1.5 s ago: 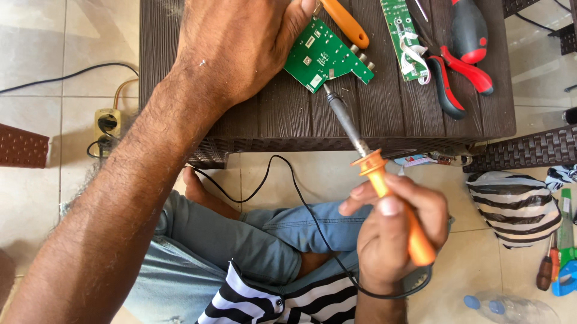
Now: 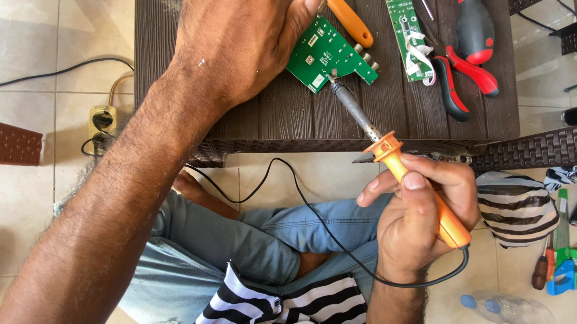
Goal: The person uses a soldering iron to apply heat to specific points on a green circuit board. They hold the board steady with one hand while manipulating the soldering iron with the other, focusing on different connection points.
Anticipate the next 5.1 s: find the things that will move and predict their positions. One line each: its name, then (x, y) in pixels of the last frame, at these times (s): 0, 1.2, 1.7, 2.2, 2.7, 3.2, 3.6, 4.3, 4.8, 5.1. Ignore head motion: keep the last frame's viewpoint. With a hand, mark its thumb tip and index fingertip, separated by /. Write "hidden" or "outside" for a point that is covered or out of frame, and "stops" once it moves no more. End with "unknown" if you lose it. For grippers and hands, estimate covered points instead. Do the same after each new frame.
green circuit board with RCA jacks: (323, 54) hidden hidden (323, 52) (329, 45) (432, 280) outside outside (368, 282) (383, 284)
orange-handled soldering iron: (389, 153) (406, 134) (419, 122) (422, 159) (496, 223) (477, 234) (548, 288) outside (518, 309) (496, 272)
right hand: (413, 180)/(408, 168) (437, 153)/(428, 147) (452, 138)/(443, 132) (454, 184)/(448, 171) (530, 254)/(524, 238) (510, 265)/(504, 250) outside outside outside outside/(500, 299)

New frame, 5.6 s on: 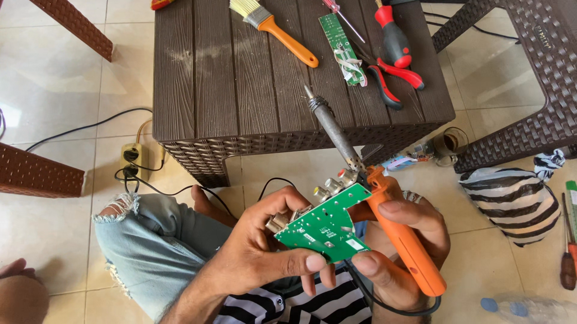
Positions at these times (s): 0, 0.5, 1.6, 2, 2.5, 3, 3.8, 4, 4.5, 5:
green circuit board with RCA jacks: (323, 225) (315, 228) (308, 241) (293, 244) (278, 264) (277, 271) (282, 186) (289, 190) (286, 186) (277, 188)
orange-handled soldering iron: (377, 191) (372, 194) (372, 217) (385, 217) (410, 203) (404, 197) (457, 177) (452, 179) (454, 182) (446, 180)
left hand: (320, 262)/(309, 234) (316, 267)/(315, 237) (308, 282)/(326, 229) (298, 285)/(297, 260) (270, 304)/(293, 270) (260, 310)/(282, 273) (281, 226)/(272, 208) (284, 230)/(273, 211) (279, 228)/(275, 207) (271, 224)/(268, 209)
right hand: (366, 260)/(388, 212) (355, 269)/(386, 219) (336, 289)/(383, 254) (356, 303)/(399, 251) (400, 263)/(428, 233) (397, 255)/(420, 228) (446, 224)/(470, 198) (445, 227)/(466, 199) (450, 231)/(470, 202) (421, 228)/(461, 201)

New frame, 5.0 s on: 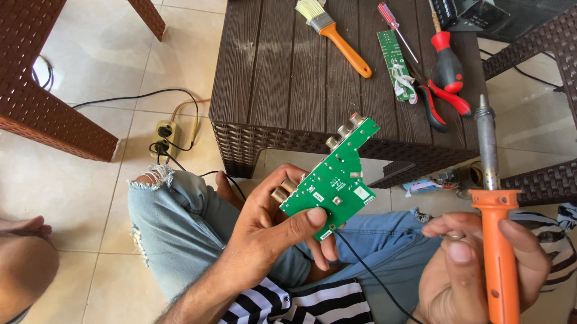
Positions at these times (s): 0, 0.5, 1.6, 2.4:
green circuit board with RCA jacks: (333, 182) (309, 173) (279, 60) (264, 60)
orange-handled soldering iron: (494, 205) (442, 195) (345, 192) hidden
left hand: (324, 214)/(318, 200) (296, 199)/(302, 190) (270, 81)/(260, 69) (256, 82)/(244, 71)
right hand: (459, 247)/(507, 228) (452, 256)/(434, 218) (349, 204)/(351, 192) (307, 161)/(310, 157)

